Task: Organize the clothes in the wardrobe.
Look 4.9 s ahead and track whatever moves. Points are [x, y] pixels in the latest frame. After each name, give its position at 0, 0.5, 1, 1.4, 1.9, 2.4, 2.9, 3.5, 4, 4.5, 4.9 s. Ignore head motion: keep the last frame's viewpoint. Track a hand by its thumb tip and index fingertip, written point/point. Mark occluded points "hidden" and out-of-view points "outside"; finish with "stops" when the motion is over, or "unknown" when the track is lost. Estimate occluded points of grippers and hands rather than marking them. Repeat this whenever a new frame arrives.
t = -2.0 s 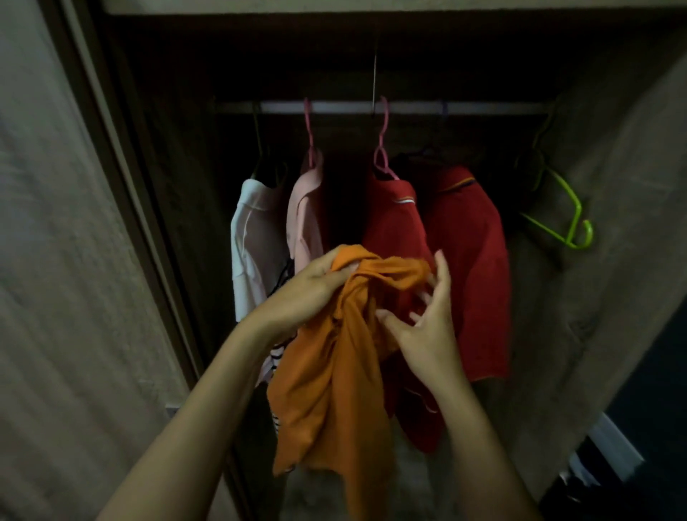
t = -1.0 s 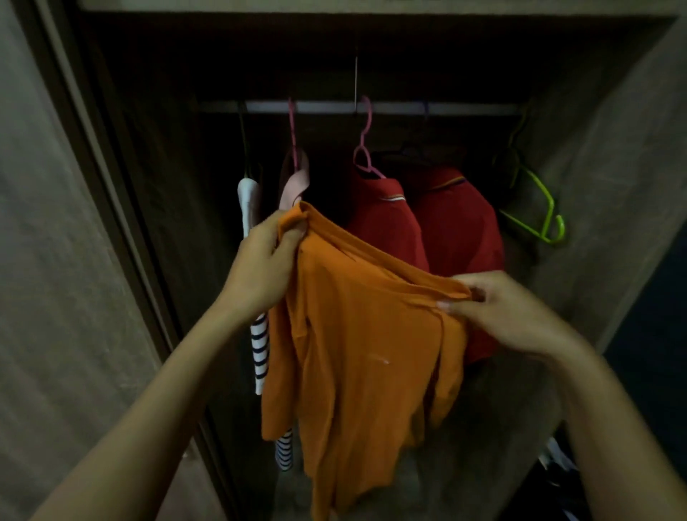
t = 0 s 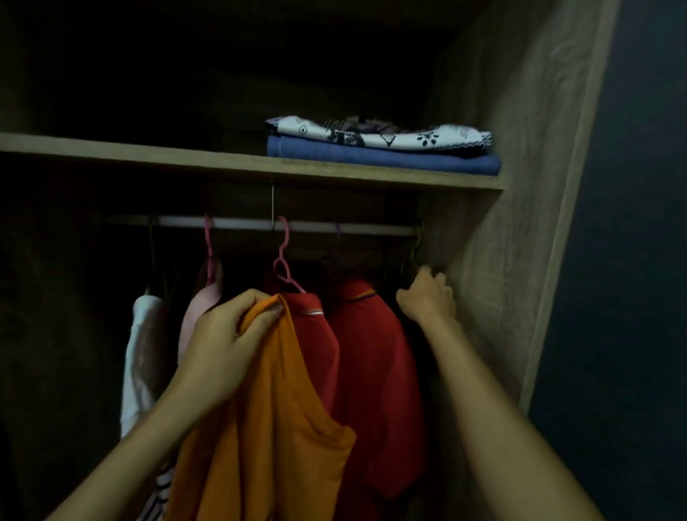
orange T-shirt: [263, 430] [248, 428] [242, 457] [226, 487] outside outside outside outside outside outside outside
lime green plastic hanger: [415, 252] [383, 286] [353, 284] [336, 293] [365, 239] [259, 322] [283, 364] [272, 366] [323, 357] [363, 359] [427, 321]
left hand: [278, 307]/[286, 314] [276, 311]/[279, 313] [279, 303]/[280, 309] [246, 305]/[249, 324] [249, 353]/[242, 364] [214, 329]/[218, 360] [75, 294]/[106, 300] [133, 303]/[157, 299] [212, 413]/[215, 412] [321, 387]/[309, 412] [431, 358]/[437, 390]
right hand: [402, 292]/[422, 274] [382, 265]/[382, 270] [361, 235]/[369, 243] [384, 261]/[376, 282] [411, 271]/[383, 283] [339, 346]/[313, 363] [346, 348]/[335, 369] [271, 337]/[285, 350] [335, 295]/[342, 323] [361, 301]/[365, 314] [410, 385]/[398, 351]

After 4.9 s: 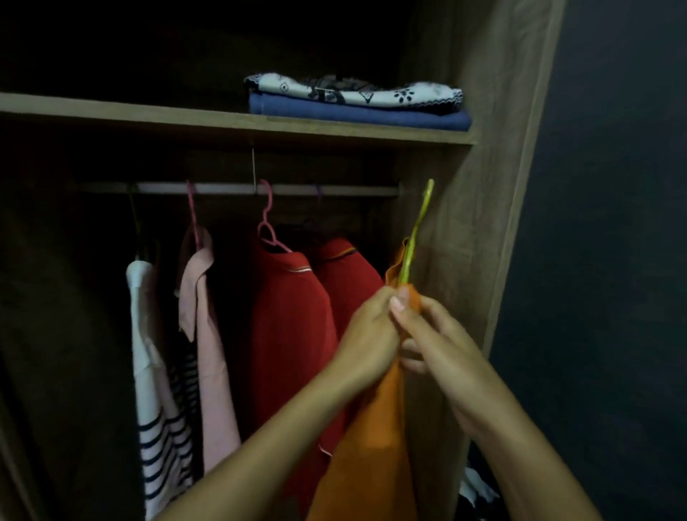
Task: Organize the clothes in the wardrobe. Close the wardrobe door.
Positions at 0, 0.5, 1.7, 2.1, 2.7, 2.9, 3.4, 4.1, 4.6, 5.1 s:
orange T-shirt: [374, 451] [427, 425] [364, 378] [378, 389] [387, 394] [383, 391] [401, 375] stops
lime green plastic hanger: [409, 258] [426, 251] [363, 223] stops
red polo shirt with yellow collar trim: [349, 290] [375, 347] [321, 359] [330, 370] [341, 371] [336, 369] [327, 392] stops
left hand: [413, 291]/[419, 318] [389, 251]/[411, 246] [304, 294]/[310, 243] [314, 297]/[312, 242] [343, 292]/[326, 249] [344, 293]/[325, 250] [277, 311]/[279, 282] outside outside outside
right hand: [397, 306]/[385, 287] [427, 310]/[434, 265] [366, 267]/[372, 236] [371, 292]/[377, 249] [380, 304]/[390, 256] [375, 304]/[385, 258] [357, 311]/[370, 278] [67, 506]/[103, 428] outside outside

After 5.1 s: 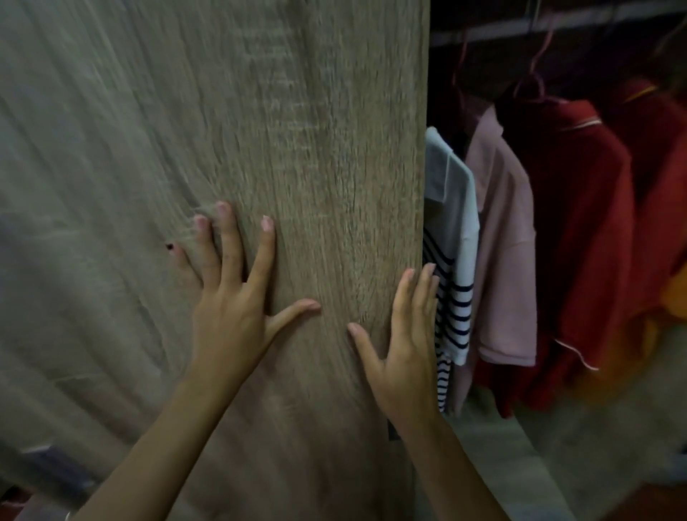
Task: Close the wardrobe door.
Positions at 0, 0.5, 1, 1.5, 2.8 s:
wooden sliding wardrobe door: [215, 258] [335, 209] [446, 192] [630, 174] outside
left hand: [318, 292]/[259, 209] [438, 275]/[402, 194] [535, 240]/[536, 172] [683, 216]/outside outside
right hand: [356, 318]/[418, 267] [465, 297]/[523, 269] [582, 283]/[635, 251] outside outside

